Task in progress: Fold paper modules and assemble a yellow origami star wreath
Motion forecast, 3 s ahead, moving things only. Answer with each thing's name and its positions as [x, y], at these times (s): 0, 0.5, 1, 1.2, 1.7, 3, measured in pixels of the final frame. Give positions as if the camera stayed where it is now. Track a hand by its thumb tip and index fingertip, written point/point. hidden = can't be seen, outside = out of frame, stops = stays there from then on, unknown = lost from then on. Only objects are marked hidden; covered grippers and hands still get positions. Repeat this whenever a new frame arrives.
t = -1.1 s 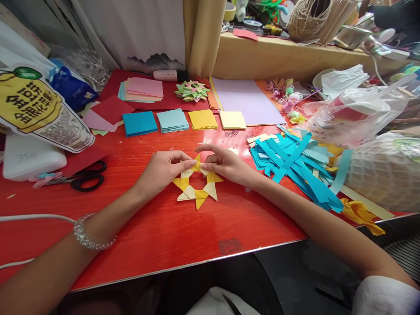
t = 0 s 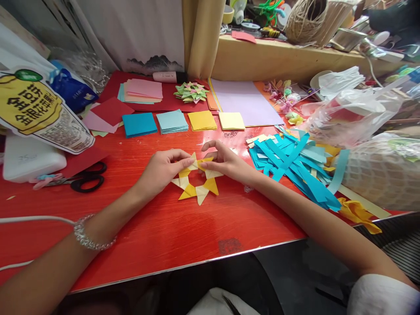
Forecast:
yellow origami star wreath: [198, 179] [197, 177] [194, 169] [198, 174] [196, 177] [229, 113]
left hand: [195, 158]/[194, 164] [196, 159]/[192, 165] [193, 155]/[190, 160] [196, 156]/[192, 159] [196, 159]/[192, 167] [175, 130]/[174, 129]
right hand: [203, 166]/[204, 155] [202, 165]/[198, 159] [204, 165]/[194, 150] [203, 168]/[192, 150] [203, 166]/[192, 157] [235, 125]/[235, 134]

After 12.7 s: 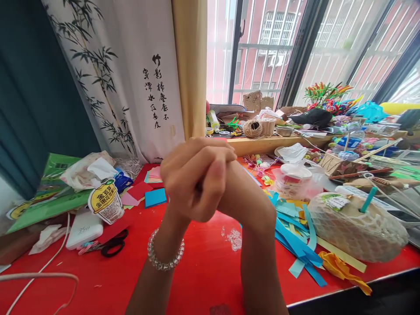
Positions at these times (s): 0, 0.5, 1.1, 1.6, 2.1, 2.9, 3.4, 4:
left hand: [222, 158]/[244, 169] [161, 136]/[176, 150] [172, 189]/[171, 186] [177, 193]/[176, 191] [176, 196]/[176, 194] stops

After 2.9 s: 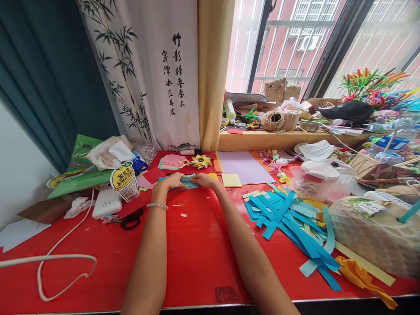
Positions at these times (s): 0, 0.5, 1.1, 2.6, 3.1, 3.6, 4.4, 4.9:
bunch of light blue paper squares: [188, 181] [188, 181] [188, 180] [187, 178] [187, 176] [186, 155] hidden [210, 205]
left hand: [188, 183]/[188, 181] [187, 184]/[187, 182] [188, 185]/[187, 183] [188, 186]/[189, 183] [187, 180]/[187, 179] [187, 152]/[190, 152] [190, 148]/[198, 147] [169, 189]/[169, 182]

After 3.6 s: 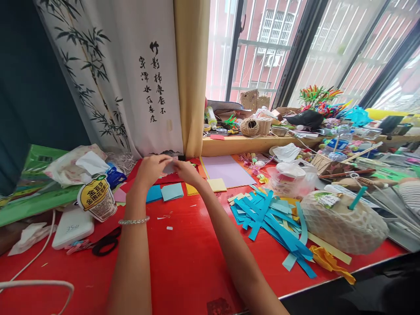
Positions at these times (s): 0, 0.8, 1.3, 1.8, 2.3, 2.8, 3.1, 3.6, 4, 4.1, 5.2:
bunch of light blue paper squares: [169, 167] [185, 177] [198, 216] [199, 221] [196, 230] stops
left hand: [171, 161]/[174, 160] [174, 161]/[182, 158] [153, 201]/[152, 192] [151, 200]/[152, 195] [142, 201]/[155, 190] [152, 201]/[151, 198] [143, 199]/[156, 189] [155, 203]/[158, 194] [149, 199]/[156, 193] [147, 199]/[156, 190] [152, 201]/[156, 197]
right hand: [173, 168]/[171, 168] [182, 183]/[197, 195] [202, 223]/[199, 212] [204, 227]/[202, 207] [204, 235]/[194, 225] stops

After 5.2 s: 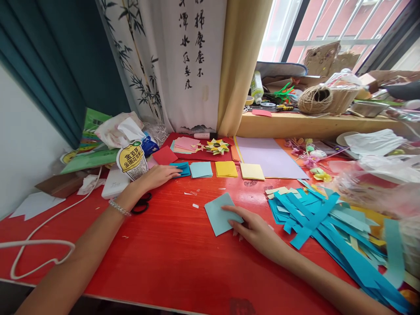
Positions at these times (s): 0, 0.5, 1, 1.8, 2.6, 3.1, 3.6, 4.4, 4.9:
bunch of light blue paper squares: [223, 214] [224, 215] [223, 215] [223, 214] [231, 218] hidden hidden hidden hidden
bunch of dark blue paper squares: [180, 169] [181, 169] [180, 169] [180, 168] [226, 202] [232, 197] [226, 202] [226, 201] [230, 203]
left hand: [179, 174]/[183, 171] [179, 176]/[183, 171] [179, 176]/[183, 172] [169, 172]/[182, 157] [216, 212]/[229, 199] [222, 201]/[216, 186] [219, 203]/[220, 188] [221, 202]/[216, 207] [219, 198]/[216, 205]
right hand: [231, 221]/[222, 210] [232, 221]/[222, 210] [232, 222]/[222, 210] [231, 221]/[222, 208] [242, 205]/[236, 188] [246, 203]/[237, 192] [239, 208]/[234, 193] [236, 210]/[230, 212] [236, 206]/[236, 219]

